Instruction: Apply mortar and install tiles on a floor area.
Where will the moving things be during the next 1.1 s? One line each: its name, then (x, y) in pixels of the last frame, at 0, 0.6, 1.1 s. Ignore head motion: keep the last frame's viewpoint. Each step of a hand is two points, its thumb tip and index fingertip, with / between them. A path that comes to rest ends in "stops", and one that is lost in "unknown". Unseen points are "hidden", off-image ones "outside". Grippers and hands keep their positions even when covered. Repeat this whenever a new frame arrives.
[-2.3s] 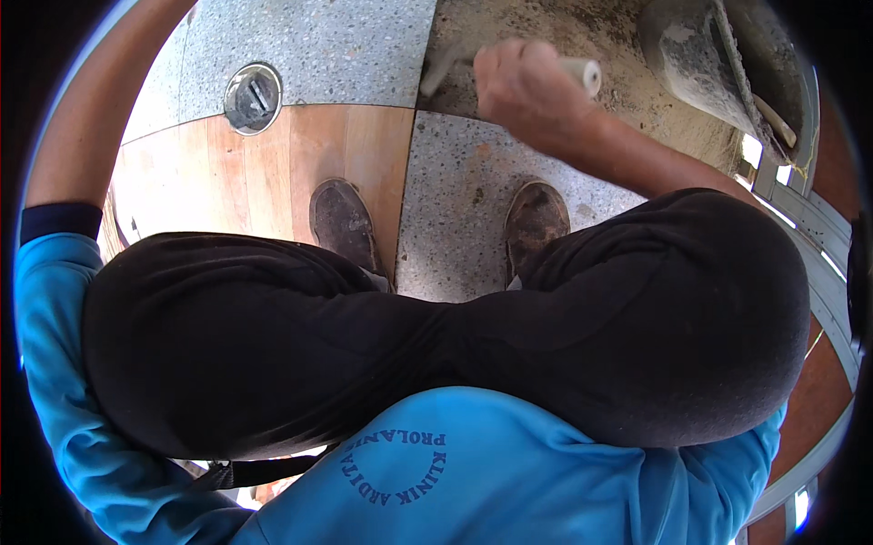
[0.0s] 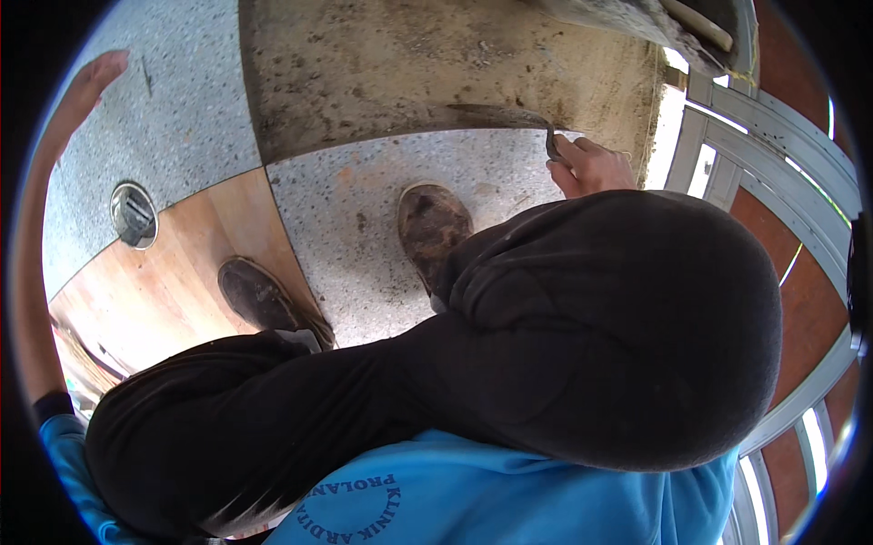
metal trowel with white handle: (546, 129) (373, 95) (299, 9)
right hand: (554, 167)/(555, 146) (419, 110)/(413, 94) (343, 4)/(344, 0)

